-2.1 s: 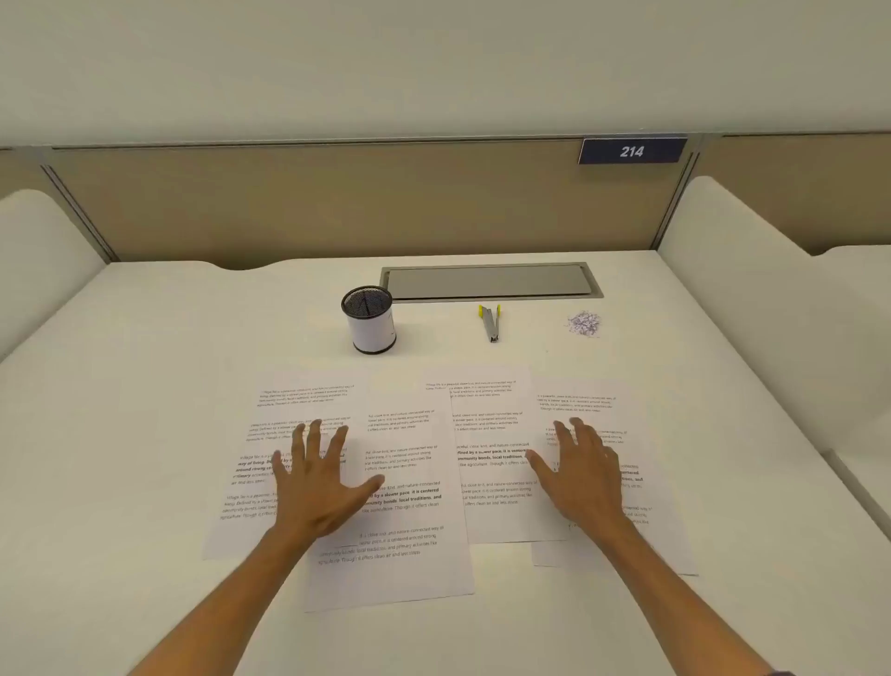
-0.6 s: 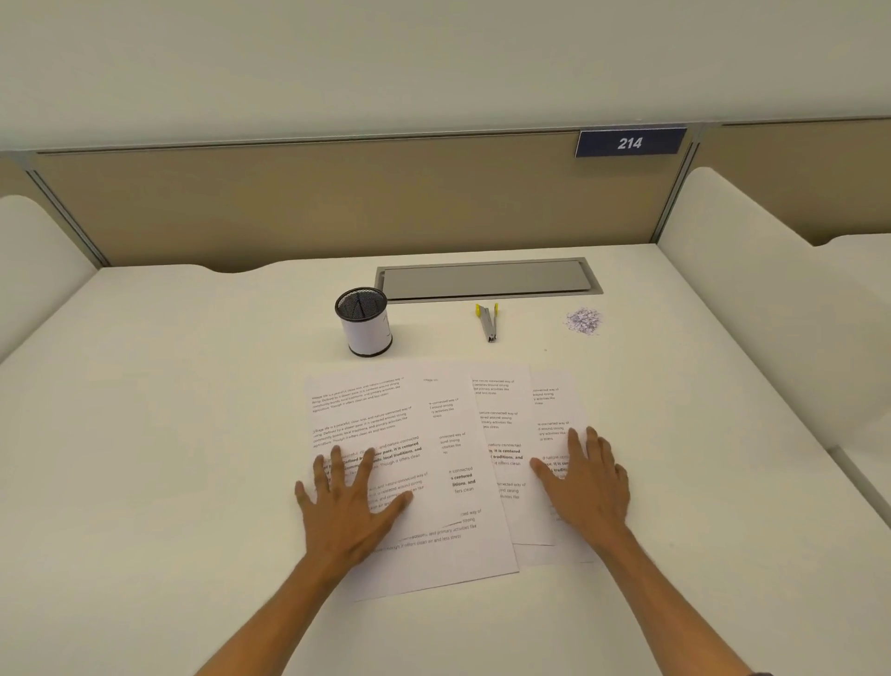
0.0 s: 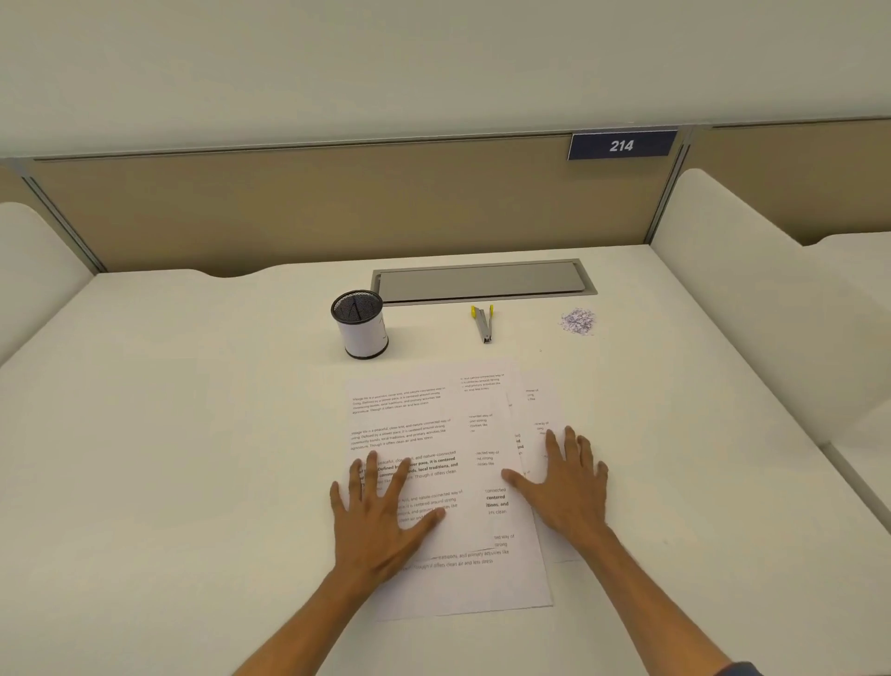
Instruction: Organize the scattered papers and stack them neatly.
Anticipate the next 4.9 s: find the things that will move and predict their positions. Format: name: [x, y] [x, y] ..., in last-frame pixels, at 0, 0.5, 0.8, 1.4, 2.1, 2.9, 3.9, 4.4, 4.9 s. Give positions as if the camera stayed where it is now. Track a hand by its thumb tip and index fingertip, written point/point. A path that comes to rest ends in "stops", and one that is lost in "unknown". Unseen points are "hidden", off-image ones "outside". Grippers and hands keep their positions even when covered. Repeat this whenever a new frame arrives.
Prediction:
stack of printed white papers: [448, 481] [456, 483] [466, 483] [466, 474] [448, 388] [449, 341] [452, 369] [444, 356] [406, 319]
left hand: [440, 509]/[405, 453] [432, 486]/[390, 443] [452, 492]/[405, 442] [453, 488]/[408, 441] [406, 362]/[411, 355] [416, 324]/[415, 306] [422, 336]/[421, 315] [401, 324]/[402, 315] [359, 319]/[347, 306]
right hand: [508, 466]/[554, 428] [505, 441]/[564, 433] [484, 439]/[537, 432] [495, 434]/[500, 422] [498, 361]/[496, 340] [484, 322]/[486, 311] [483, 328]/[485, 312] [484, 343]/[486, 335] [482, 369]/[479, 359]

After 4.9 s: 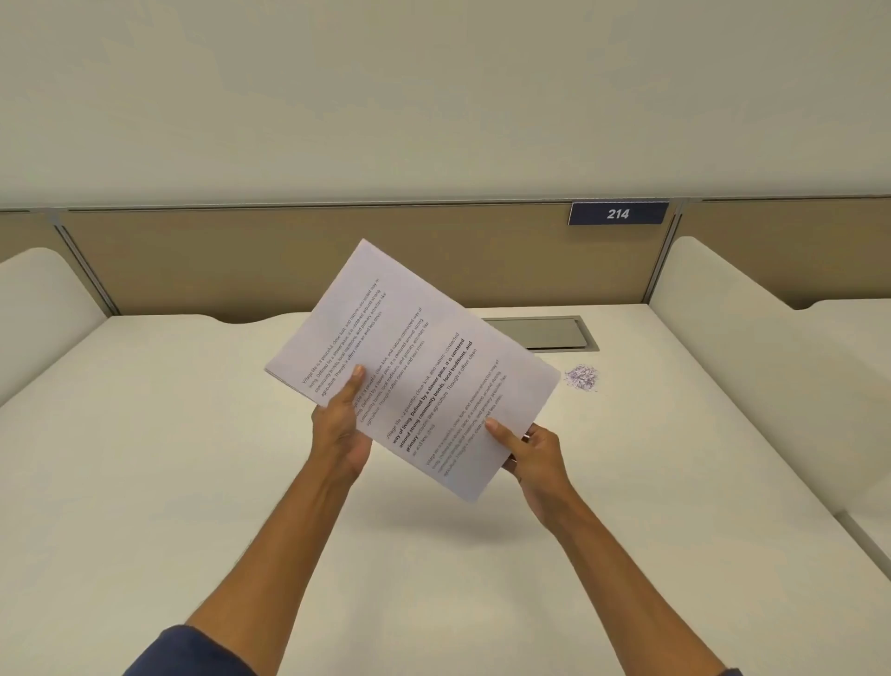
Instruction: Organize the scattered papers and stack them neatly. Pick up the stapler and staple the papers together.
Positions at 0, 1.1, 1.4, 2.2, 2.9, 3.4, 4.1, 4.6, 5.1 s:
stack of printed white papers: [415, 372] [449, 432] [450, 428] [472, 412] [462, 398] [463, 403] [452, 451] [449, 462] [452, 463]
left hand: [369, 371]/[358, 358] [375, 435]/[374, 426] [382, 435]/[379, 424] [410, 359]/[411, 376] [420, 374]/[430, 370] [424, 389]/[432, 384] [407, 386]/[416, 391] [406, 399]/[415, 405] [410, 399]/[419, 401]
right hand: [490, 425]/[486, 414] [517, 432]/[517, 440] [513, 436]/[515, 437] [490, 372]/[488, 376] [502, 398]/[496, 388] [495, 410]/[491, 401] [487, 416]/[484, 421] [499, 382]/[505, 379] [474, 367]/[494, 371]

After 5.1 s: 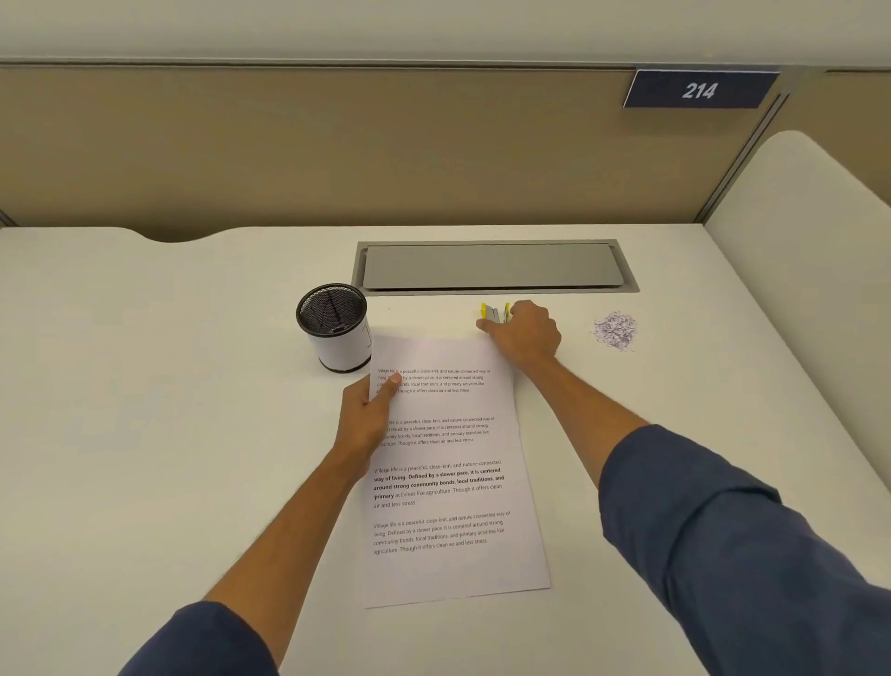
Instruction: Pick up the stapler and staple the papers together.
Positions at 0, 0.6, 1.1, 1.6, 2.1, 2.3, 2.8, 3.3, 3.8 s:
stack of printed white papers: [450, 457] [451, 456] [460, 466] [470, 485] [473, 498] [475, 498] [481, 505] stops
gray and yellow stapler: [496, 316] [501, 300] [534, 313] [528, 339] [490, 343] [484, 350] [482, 364] [485, 371] [490, 379]
left hand: [395, 372]/[407, 374] [394, 373]/[406, 375] [408, 375]/[422, 377] [425, 384]/[439, 390] [440, 385]/[457, 391] [447, 383]/[463, 393] [460, 387]/[475, 395] [464, 387]/[478, 396] [463, 381]/[479, 389]
right hand: [481, 321]/[507, 325] [496, 292]/[498, 291] [544, 294]/[513, 301] [512, 311]/[497, 323] [459, 358]/[459, 315] [451, 362]/[448, 321] [449, 379]/[445, 335] [448, 370]/[445, 356] [454, 378]/[448, 352]

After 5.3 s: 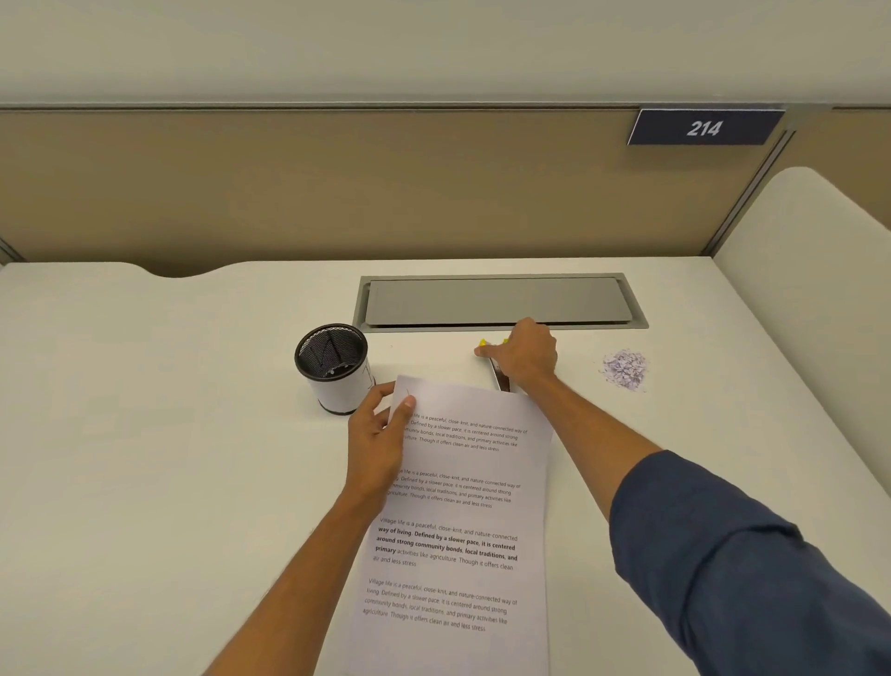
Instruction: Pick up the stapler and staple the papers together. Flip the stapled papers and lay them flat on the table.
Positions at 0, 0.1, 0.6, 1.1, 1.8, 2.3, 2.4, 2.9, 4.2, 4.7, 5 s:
stack of printed white papers: [454, 518] [455, 517] [454, 519] [461, 523] [475, 525] [472, 517] [473, 517] [473, 535] [435, 646] [469, 609] [438, 566]
left hand: [411, 396]/[409, 389] [410, 396]/[408, 389] [405, 391]/[406, 392] [407, 388]/[403, 388] [403, 376]/[404, 373] [396, 364]/[398, 362] [392, 362]/[393, 362] [387, 360]/[372, 361] [421, 453]/[450, 456] [490, 564]/[468, 416] [377, 409]/[343, 348]
right hand: [473, 350]/[510, 350] [474, 348]/[511, 351] [508, 331]/[515, 364] [516, 410]/[514, 399] [523, 404]/[518, 404] [535, 399]/[530, 400] [538, 401]/[534, 403] [550, 407]/[544, 408] [443, 498]/[462, 431] [541, 451]/[510, 447] [563, 449]/[526, 461]

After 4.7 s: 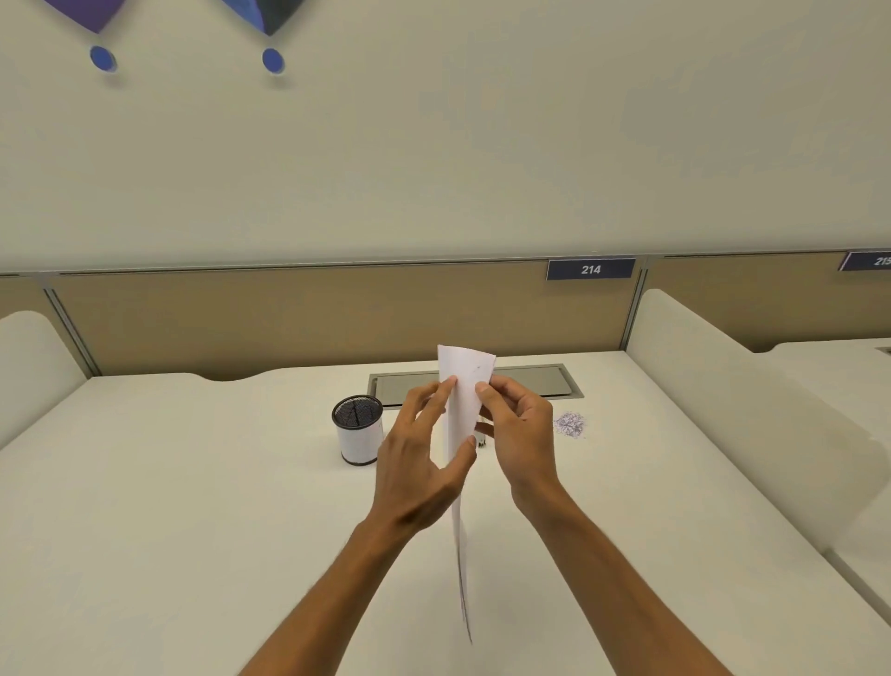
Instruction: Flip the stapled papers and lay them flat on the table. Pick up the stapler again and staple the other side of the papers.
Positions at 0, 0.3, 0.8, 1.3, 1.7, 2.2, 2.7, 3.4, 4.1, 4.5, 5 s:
stack of printed white papers: [459, 467] [443, 456] [447, 471] [447, 456] [445, 457] [479, 458] [444, 501] [435, 559] [438, 571] [431, 576] [431, 576]
left hand: [467, 434]/[453, 378] [411, 381]/[392, 361] [387, 392]/[390, 391] [382, 393]/[383, 390] [381, 392]/[377, 390] [414, 431]/[419, 410] [402, 463]/[402, 457] [380, 519]/[385, 529] [435, 515]/[416, 496] [476, 499]/[451, 474] [471, 510]/[449, 477]
right hand: [485, 385]/[471, 381] [494, 381]/[477, 381] [504, 371]/[491, 377] [507, 360]/[494, 383] [502, 385]/[488, 380] [496, 388]/[481, 385] [507, 421]/[503, 427] [489, 491]/[484, 476] [477, 483]/[482, 475] [493, 446]/[491, 437] [491, 429]/[469, 425]

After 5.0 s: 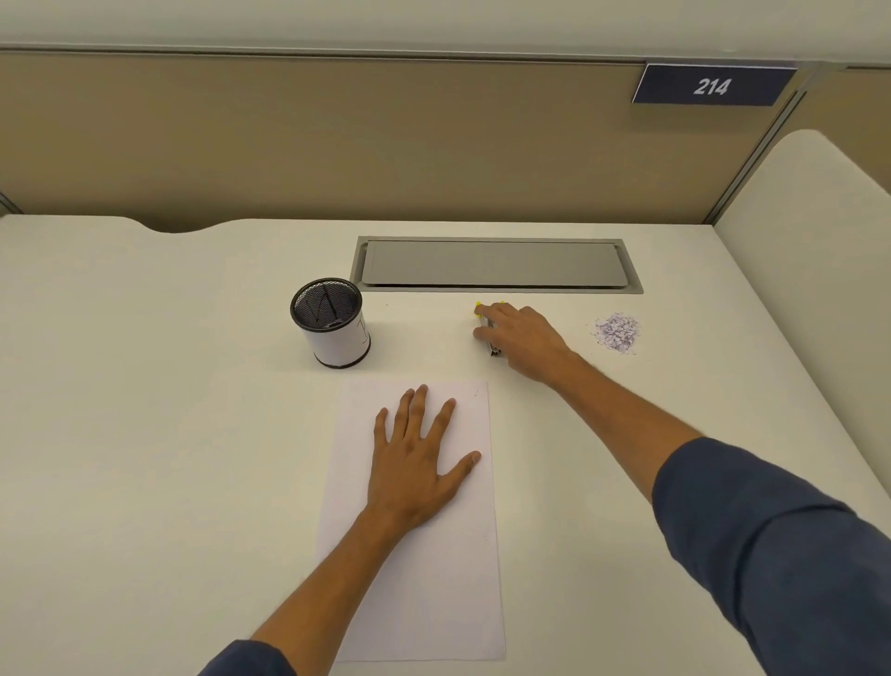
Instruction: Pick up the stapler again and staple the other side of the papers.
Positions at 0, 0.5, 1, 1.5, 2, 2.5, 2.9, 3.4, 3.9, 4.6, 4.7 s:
gray and yellow stapler: [490, 330] [494, 336] [508, 377] [507, 403] [503, 402] [492, 402] [489, 401] [483, 397] [487, 398] [500, 404] [502, 406]
right hand: [511, 335]/[482, 325] [495, 340]/[492, 330] [517, 360]/[495, 378] [494, 392]/[501, 408] [499, 400]/[498, 390] [498, 413]/[495, 394] [499, 416]/[493, 393] [496, 422]/[492, 398] [488, 392]/[482, 384] [487, 392]/[501, 402] [489, 392]/[496, 402]

